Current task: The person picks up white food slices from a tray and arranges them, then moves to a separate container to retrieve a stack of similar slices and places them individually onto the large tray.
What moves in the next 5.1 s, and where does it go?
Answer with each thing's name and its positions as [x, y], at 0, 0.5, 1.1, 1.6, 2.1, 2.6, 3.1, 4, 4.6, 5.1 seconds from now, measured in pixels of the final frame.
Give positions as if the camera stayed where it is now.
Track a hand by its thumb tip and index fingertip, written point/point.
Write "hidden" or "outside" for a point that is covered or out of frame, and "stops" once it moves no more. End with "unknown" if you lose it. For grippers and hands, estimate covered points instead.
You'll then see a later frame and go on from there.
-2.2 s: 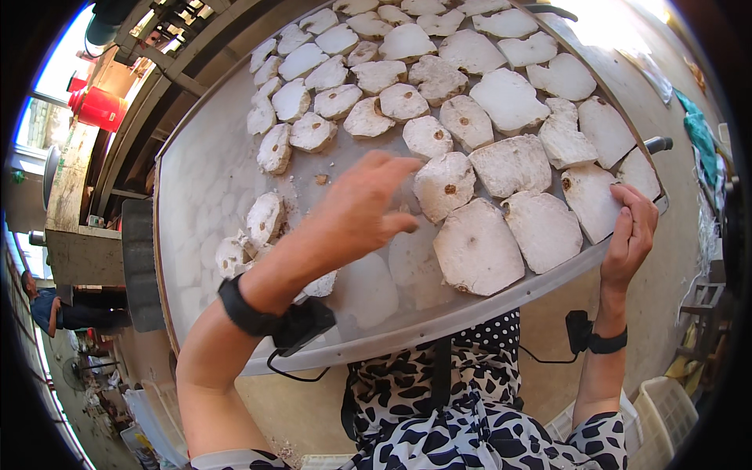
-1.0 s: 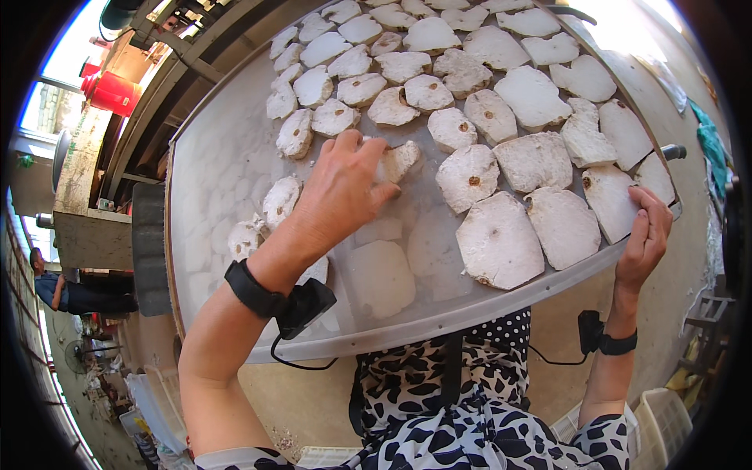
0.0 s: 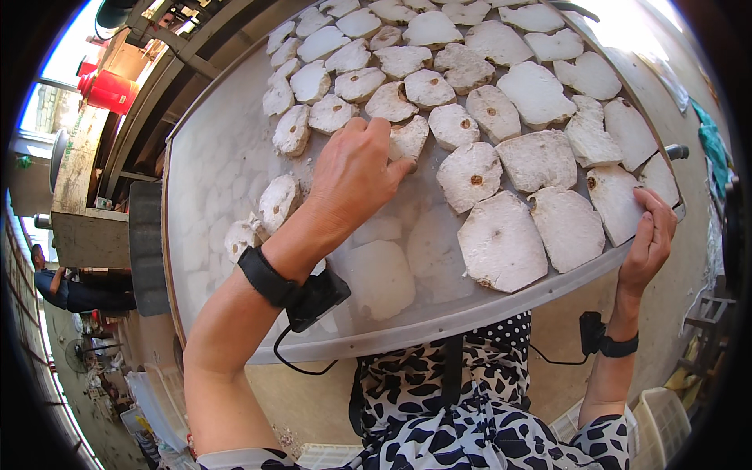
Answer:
oval white slice with hole: [278, 202] [278, 202] [282, 197] [333, 160] [339, 153] [399, 192] [404, 190] [414, 196] stops
small white slice: [309, 273] [309, 273] [309, 273] [309, 273] [309, 273] [309, 273] [309, 273] [308, 268] [307, 264] [335, 196]
left hand: [402, 162]/[379, 140] [378, 159]/[360, 131] [288, 211]/[280, 167] [337, 183]/[325, 145] [345, 174]/[326, 146] [376, 219]/[394, 179] [392, 217]/[395, 173] [417, 232]/[389, 201] [331, 272]/[323, 219] [335, 212]/[343, 181]

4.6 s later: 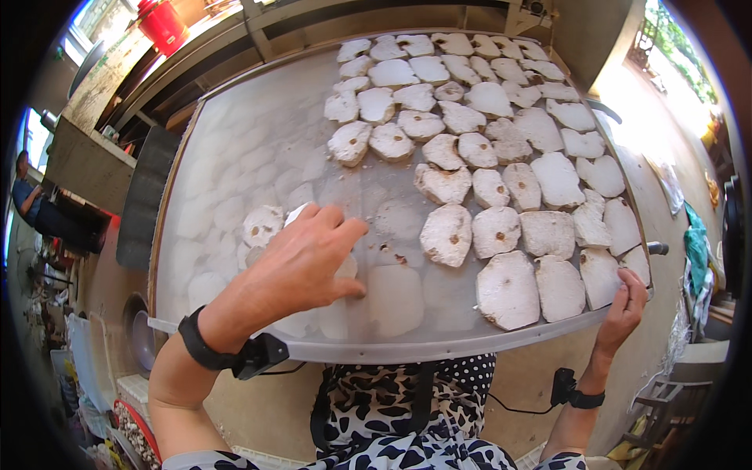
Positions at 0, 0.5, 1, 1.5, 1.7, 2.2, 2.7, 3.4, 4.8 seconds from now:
small white slice: [345, 268] [385, 216] [408, 166] [411, 163] [413, 164] [403, 167] [402, 166] [411, 154] [409, 156]
small wedge-shaped white slice: [297, 214] [297, 214] hidden hidden hidden hidden hidden hidden [320, 221]
left hand: [355, 282]/[364, 232] [369, 229]/[384, 204] [396, 181]/[391, 171] [398, 175]/[395, 170] [402, 182]/[400, 166] [387, 156]/[392, 152] [394, 172]/[387, 158] [402, 160]/[397, 149] [319, 231]/[310, 209]
right hand: [625, 287]/[622, 272] [632, 272]/[630, 257] [628, 273]/[625, 260] unknown

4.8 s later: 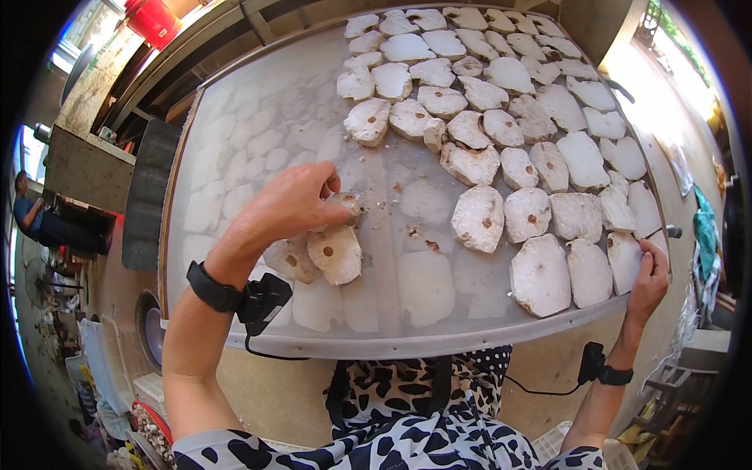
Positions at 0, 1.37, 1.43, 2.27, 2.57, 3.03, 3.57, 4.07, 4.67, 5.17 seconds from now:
small wedge-shaped white slice: [343, 206] [397, 147] stops
angular white slice with hole: [335, 253] [335, 253] [335, 253] [436, 185] [439, 181] [432, 182] stops
broad white slice with hole: [274, 211] [274, 211] [274, 211] [274, 211] [274, 211] [274, 211] [298, 219] [459, 284] [484, 294] [485, 296]
notched white slice with hole: [291, 258] [291, 258] [291, 258] [291, 258] [291, 258] [291, 258] [291, 258] [291, 258] [291, 258] [314, 261]
left hand: [343, 216]/[330, 193] [355, 218]/[369, 168] [340, 256]/[358, 198] [416, 205]/[423, 176] [423, 202]/[431, 174] [279, 224]/[259, 197] [286, 226]/[281, 216] [442, 261]/[445, 254] [461, 289]/[475, 265] [319, 264]/[309, 219]

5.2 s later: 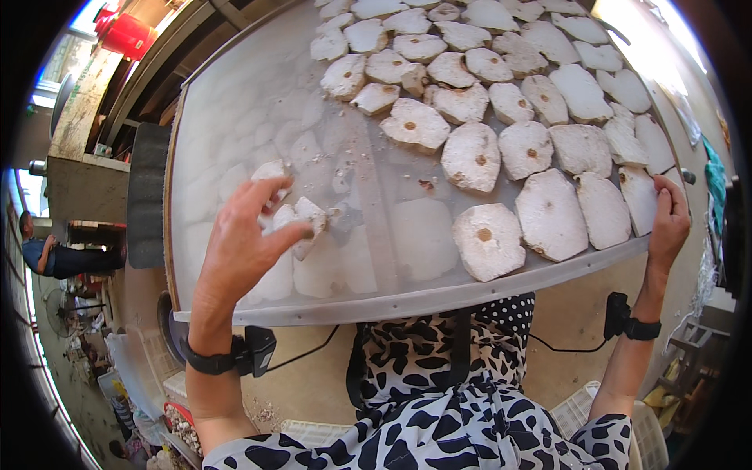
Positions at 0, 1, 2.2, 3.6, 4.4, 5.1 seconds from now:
notched white slice with hole: [301, 224] [425, 260] stops
rounded white slice with hole: [271, 177] [271, 177] [392, 182] [420, 191] [428, 196] [431, 195]
left hand: [306, 226]/[291, 182] [388, 278]/[414, 239] [397, 204]/[373, 151] [405, 199]/[396, 170] [403, 215]/[408, 173] [398, 205]/[406, 170]

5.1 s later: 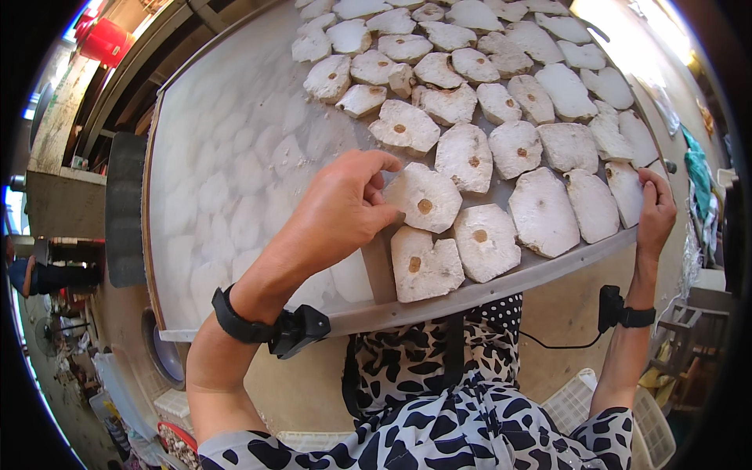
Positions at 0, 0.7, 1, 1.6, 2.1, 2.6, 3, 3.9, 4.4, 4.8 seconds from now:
rounded white slice with hole: [423, 197] [410, 210] [401, 217] [411, 202] hidden hidden hidden hidden hidden hidden
left hand: [390, 209]/[397, 173] [391, 216]/[385, 182] [389, 222]/[377, 188] [373, 224]/[358, 183] [494, 352]/[474, 323] outside/[560, 431] unknown
right hand: [650, 181]/[643, 171] [649, 192]/[644, 181] [645, 195]/[642, 180] [651, 208]/[655, 188] outside outside outside outside outside outside

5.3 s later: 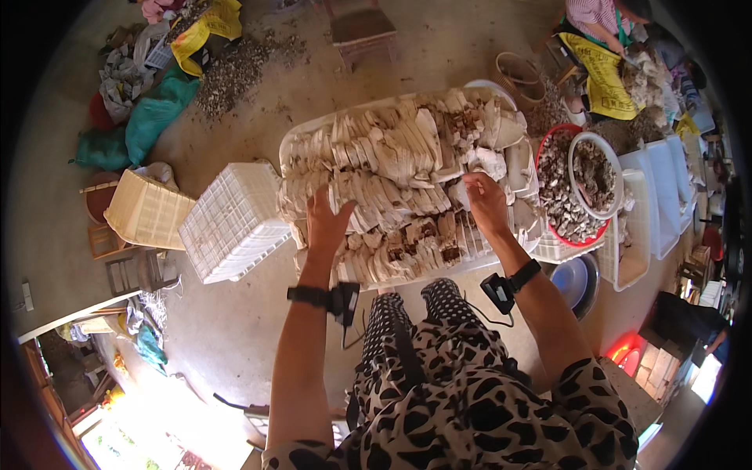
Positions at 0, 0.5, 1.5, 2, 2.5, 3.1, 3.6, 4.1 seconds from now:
stack of white slices: [399, 150] [402, 148] [401, 153] [400, 151] [412, 136] [323, 250] [337, 444] [379, 465]
left hand: [354, 203]/[327, 182] [367, 158]/[339, 136] [364, 174]/[361, 144] [361, 170]/[362, 137] [360, 141]/[363, 118] [283, 288]/[263, 284] [343, 457]/[326, 461] outside
right hand: [473, 184]/[470, 171] [432, 155]/[436, 155] [420, 158]/[422, 155] [422, 157]/[427, 149] [429, 153]/[432, 141] [360, 241]/[350, 213] [349, 424]/[339, 419] [379, 453]/[373, 452]

